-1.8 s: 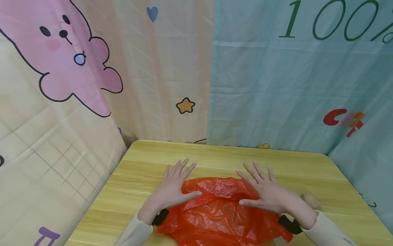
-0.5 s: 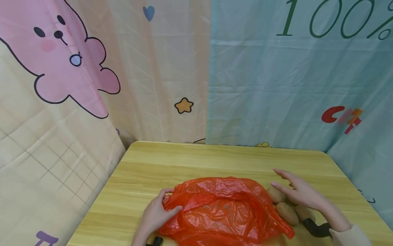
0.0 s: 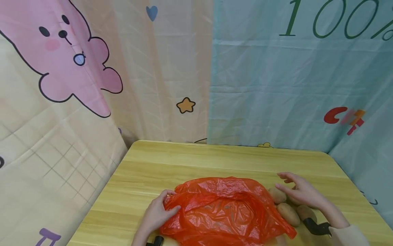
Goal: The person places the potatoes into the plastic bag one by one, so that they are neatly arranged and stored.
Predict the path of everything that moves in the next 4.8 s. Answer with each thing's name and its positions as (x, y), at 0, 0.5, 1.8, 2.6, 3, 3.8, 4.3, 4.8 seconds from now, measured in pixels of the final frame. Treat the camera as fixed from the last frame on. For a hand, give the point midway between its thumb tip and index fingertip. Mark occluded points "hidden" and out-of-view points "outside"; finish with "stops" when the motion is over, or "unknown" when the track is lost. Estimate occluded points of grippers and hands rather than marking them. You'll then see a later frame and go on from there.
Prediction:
right hand: (276, 180) (276, 186) (275, 195) stops

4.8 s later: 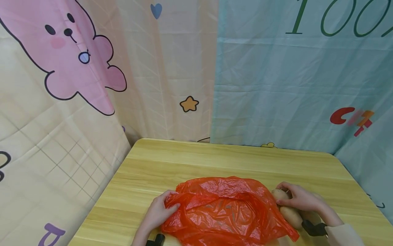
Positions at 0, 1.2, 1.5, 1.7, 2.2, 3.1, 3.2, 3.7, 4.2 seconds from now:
potato: (281, 197) (282, 194) (283, 193) (283, 193) (283, 191) (282, 186) (282, 186) (279, 185) (275, 187)
right hand: (275, 198) (278, 194) (278, 193) (278, 192) (279, 190) (277, 185) (277, 184) (274, 185) (269, 188)

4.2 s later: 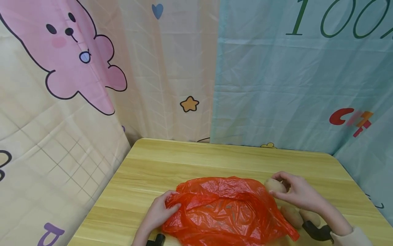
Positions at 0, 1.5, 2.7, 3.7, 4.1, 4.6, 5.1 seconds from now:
potato: (275, 187) (253, 194) (226, 198) (211, 203) (208, 206) (206, 205) (204, 203)
right hand: (270, 188) (248, 196) (221, 202) (206, 208) (204, 210) (202, 209) (200, 207)

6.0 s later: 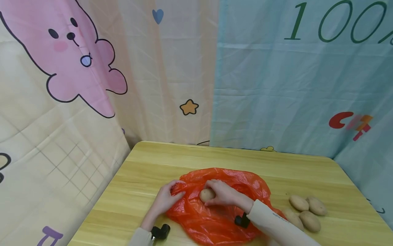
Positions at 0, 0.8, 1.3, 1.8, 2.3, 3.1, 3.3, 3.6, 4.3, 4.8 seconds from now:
right hand: (202, 199) (204, 198) (209, 194) (226, 178) (248, 172) (276, 181) (281, 185) (286, 190) (292, 198) (293, 200)

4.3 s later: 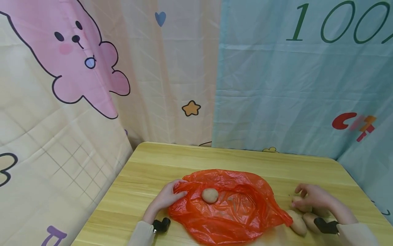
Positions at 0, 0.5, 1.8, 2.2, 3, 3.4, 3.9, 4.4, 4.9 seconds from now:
potato: (301, 204) (300, 202) (298, 201) (298, 202) (294, 198) (292, 195) (291, 191) (291, 187) (289, 184)
right hand: (295, 199) (296, 201) (295, 202) (295, 203) (292, 200) (290, 198) (287, 193) (286, 187) (285, 184)

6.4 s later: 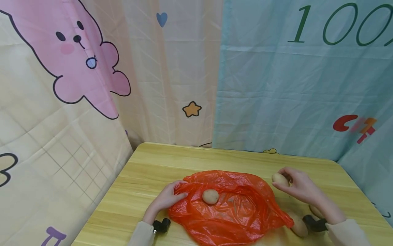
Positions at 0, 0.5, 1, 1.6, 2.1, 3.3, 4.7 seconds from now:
potato: (280, 180) (274, 180) (268, 182) (258, 182) (251, 182) (233, 187) (226, 195)
right hand: (275, 181) (269, 182) (262, 184) (253, 185) (245, 185) (229, 190) (223, 198)

